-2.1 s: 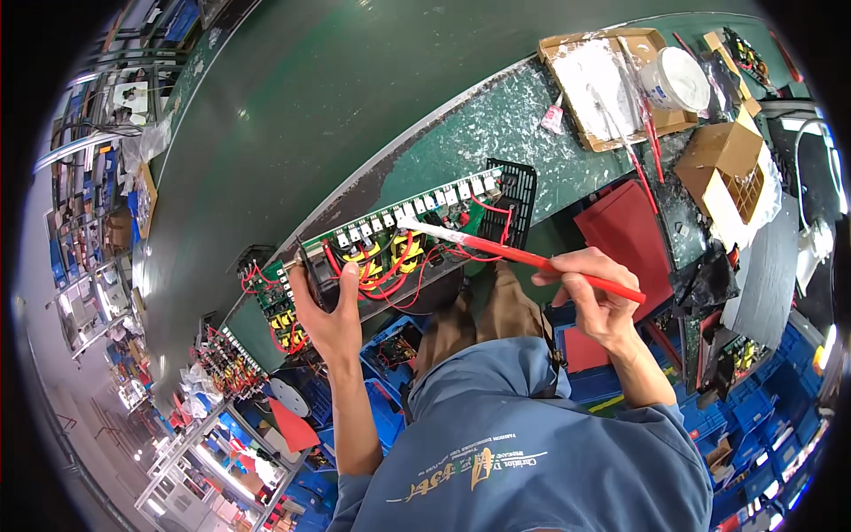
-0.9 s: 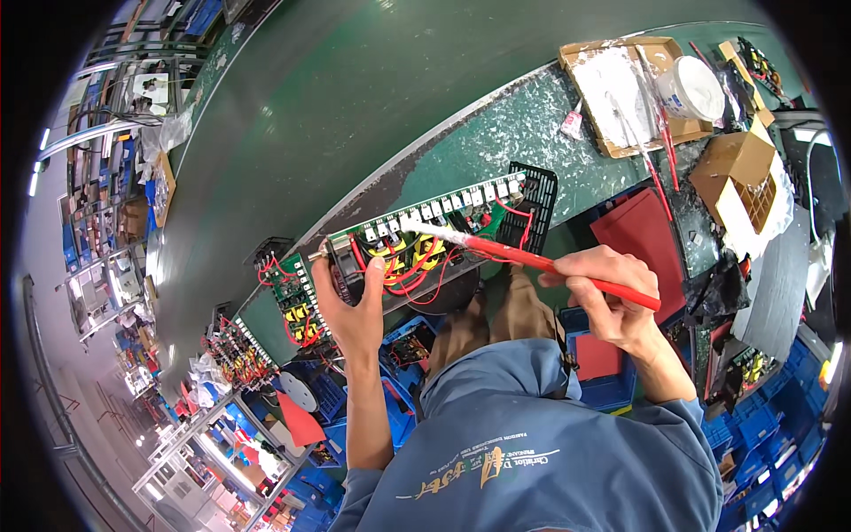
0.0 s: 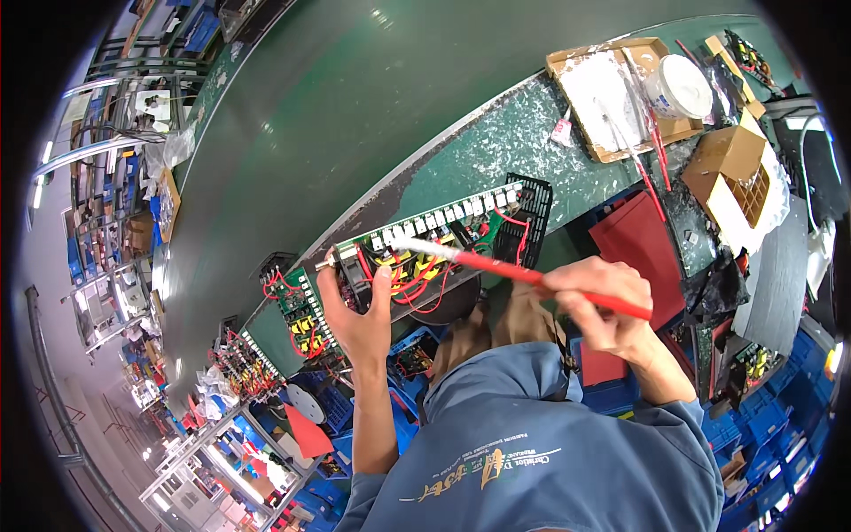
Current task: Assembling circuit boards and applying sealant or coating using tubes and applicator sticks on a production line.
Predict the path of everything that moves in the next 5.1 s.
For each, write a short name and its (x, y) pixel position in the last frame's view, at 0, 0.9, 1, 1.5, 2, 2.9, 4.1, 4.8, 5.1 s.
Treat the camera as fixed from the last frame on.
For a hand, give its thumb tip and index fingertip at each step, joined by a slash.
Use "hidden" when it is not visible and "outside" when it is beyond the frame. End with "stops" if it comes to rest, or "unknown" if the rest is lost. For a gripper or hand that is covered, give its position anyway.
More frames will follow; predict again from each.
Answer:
green circuit board with yellow transformers and red wires: (432, 250) (442, 253) (441, 255) (437, 253) (435, 254) (424, 258) (392, 271) (380, 298) (382, 301)
red applicator stick with white tip: (521, 274) (648, 144) (651, 144) (547, 244) (502, 299) (653, 146) (548, 277) (467, 338) (472, 345)
left hand: (377, 271)/(341, 259) (382, 281)/(337, 259) (384, 282)/(337, 260) (396, 281)/(344, 257) (392, 281)/(339, 261) (373, 335)/(322, 286) (312, 281)/(333, 288) (309, 269)/(327, 277) (307, 276)/(324, 280)
right hand: (561, 293)/(550, 274) (671, 153)/(657, 149) (684, 162)/(668, 159) (621, 263)/(600, 250) (545, 325)/(539, 317) (665, 161)/(659, 149) (606, 304)/(593, 288) (489, 363)/(494, 347) (499, 367)/(504, 353)

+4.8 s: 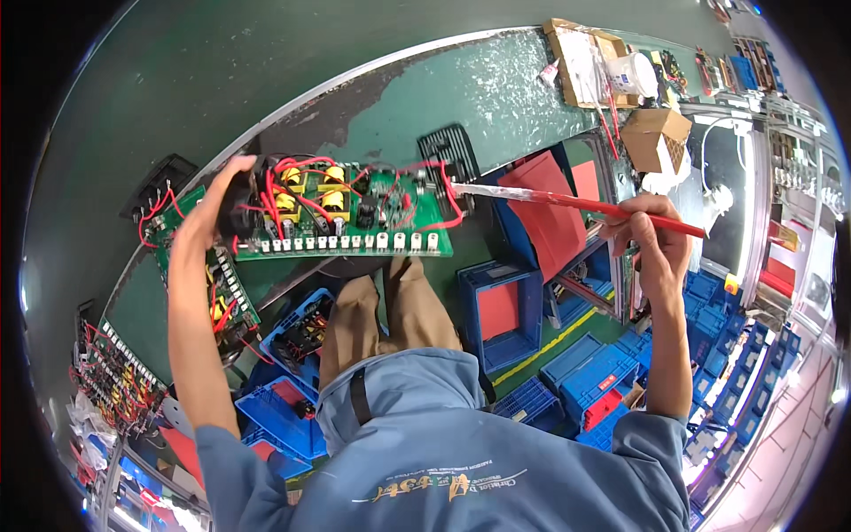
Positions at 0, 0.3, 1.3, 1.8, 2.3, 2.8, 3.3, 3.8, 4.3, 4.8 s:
green circuit board with yellow transformers and red wires: (346, 209) (349, 212) (349, 177) (348, 175) (349, 175) (348, 173) (347, 173) (346, 173) (353, 178) (345, 175)
red applicator stick with white tip: (580, 203) (572, 216) (535, 218) (533, 220) (529, 215) (518, 224) (508, 218) (490, 222) (633, 127) (601, 81)
left hand: (247, 159)/(259, 185) (241, 170)/(255, 187) (249, 116)/(262, 137) (254, 115)/(265, 139) (253, 114)/(265, 138) (253, 115)/(265, 137) (253, 114)/(263, 139) (254, 114)/(265, 140) (249, 122)/(256, 138) (247, 117)/(267, 135)
right hand: (636, 213)/(620, 205) (630, 224)/(613, 218) (569, 215)/(561, 211) (559, 232)/(553, 221) (542, 229)/(548, 217) (538, 235)/(534, 224) (527, 221)/(521, 217) (507, 222)/(498, 213) (652, 151)/(645, 137) (595, 82)/(595, 73)

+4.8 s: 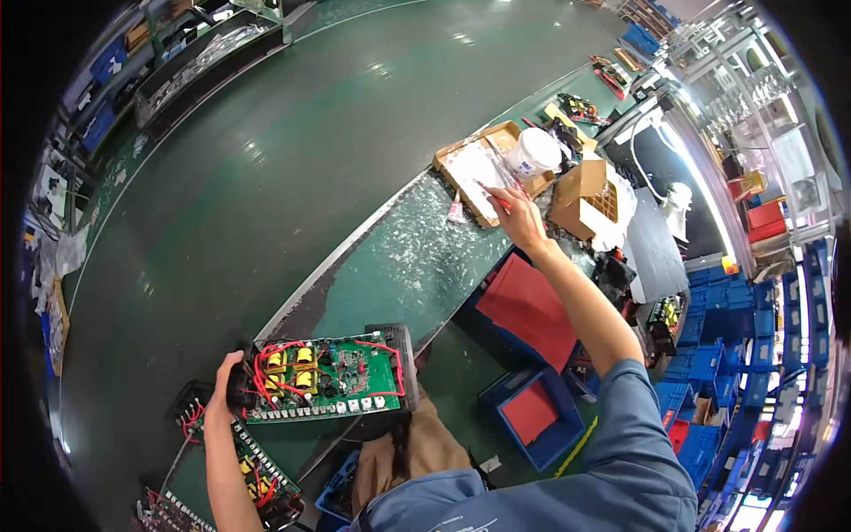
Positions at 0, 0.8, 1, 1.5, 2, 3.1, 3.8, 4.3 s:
red applicator stick with white tip: (493, 197) (496, 209) (470, 282) (387, 407) (388, 409) (378, 404) (379, 389) (367, 408)
right hand: (488, 202)/(485, 192) (546, 226)/(528, 216) (538, 285)/(520, 285) (419, 426)/(412, 410) (402, 416)/(394, 406) (396, 397)/(395, 393) (396, 380)/(396, 376) (382, 404)/(378, 397)

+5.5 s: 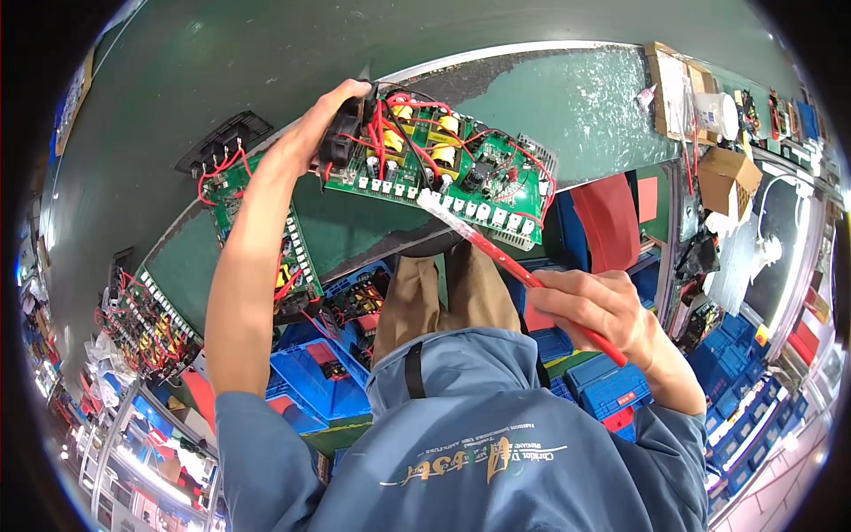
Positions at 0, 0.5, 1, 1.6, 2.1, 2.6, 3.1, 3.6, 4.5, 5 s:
red applicator stick with white tip: (524, 277) (523, 274) (506, 280) (497, 281) (705, 177) (718, 118) (707, 126) (685, 126) (500, 245) (468, 259)
left hand: (359, 83)/(358, 119) (363, 81)/(366, 117) (364, 83)/(365, 118) (359, 87)/(362, 123) (343, 99)/(356, 119) (338, 100)/(360, 121) (328, 103)/(350, 121) (353, 95)/(357, 114) (365, 88)/(369, 118) (367, 85)/(369, 117)
right hand: (549, 309)/(534, 288) (545, 309)/(533, 293) (530, 321)/(518, 293) (521, 316)/(506, 289) (686, 212)/(691, 198) (697, 120)/(697, 114) (709, 131)/(697, 128) (725, 168)/(706, 147) (524, 267)/(515, 253) (498, 282)/(482, 265)

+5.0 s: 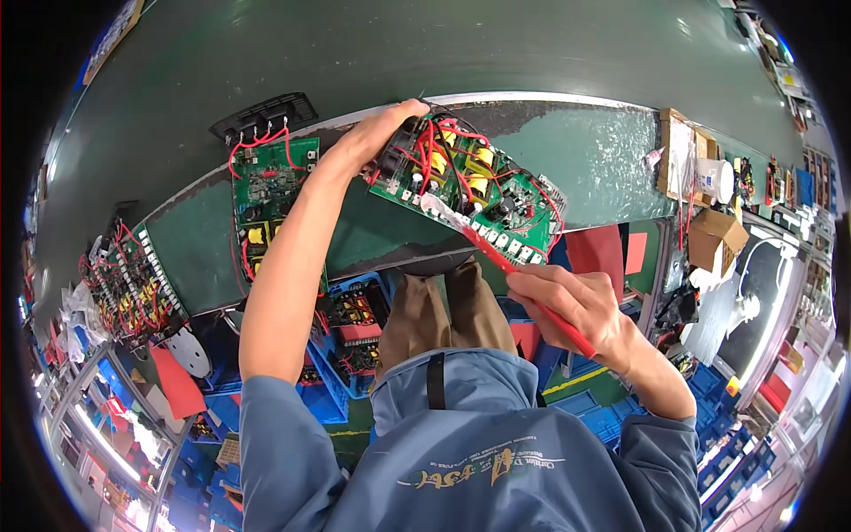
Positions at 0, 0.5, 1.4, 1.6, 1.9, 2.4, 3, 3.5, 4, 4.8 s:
green circuit board with yellow transformers and red wires: (469, 185) (471, 184) (471, 188) (466, 189) (475, 191) (480, 233) (480, 266) (447, 471) (402, 503) (325, 447)
red applicator stick with white tip: (511, 271) (486, 283) (476, 282) (469, 279) (622, 250) (711, 200) (665, 179) (677, 192) stops
left hand: (426, 103)/(416, 132) (429, 103)/(418, 132) (428, 103)/(418, 133) (419, 105)/(412, 135) (416, 103)/(410, 126) (378, 199)/(380, 216) (386, 399)/(396, 370) (439, 519)/(362, 503) (431, 522)/(428, 510) (362, 479)/(359, 469)
right hand: (519, 299)/(516, 280) (506, 313)/(499, 296) (492, 311)/(480, 291) (481, 313)/(472, 290) (620, 283)/(625, 274) (700, 207)/(691, 202) (663, 204)/(658, 195) (579, 186)/(567, 173) (512, 243)/(503, 239) (503, 278)/(498, 274)

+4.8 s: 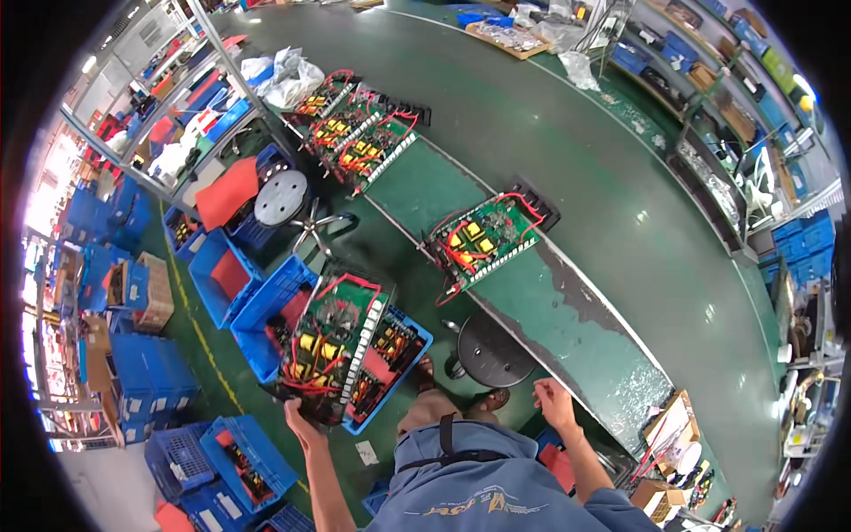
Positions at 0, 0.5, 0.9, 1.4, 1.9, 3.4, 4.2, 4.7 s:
green circuit board with yellow transformers and red wires: (332, 340) (423, 140) (415, 188) (407, 195) (420, 186) stops
green circuit board with yellow transformers and red wires: (487, 238) (487, 238) (487, 238) (487, 238) (487, 238) (523, 367) (541, 350) (557, 351)
left hand: (290, 397)/(296, 391) (360, 170)/(355, 160) (377, 208)/(369, 214) (363, 213)/(363, 219) (428, 264)/(431, 283) (528, 309)/(533, 288) (593, 300)/(589, 293) (563, 308)/(559, 317)
right hand: (535, 388)/(532, 386) (511, 418)/(511, 415) (504, 449)/(504, 447) (504, 440)/(504, 439) (505, 445)/(503, 445) (600, 406)/(580, 393) (530, 425)/(529, 423) (600, 360)/(597, 361)

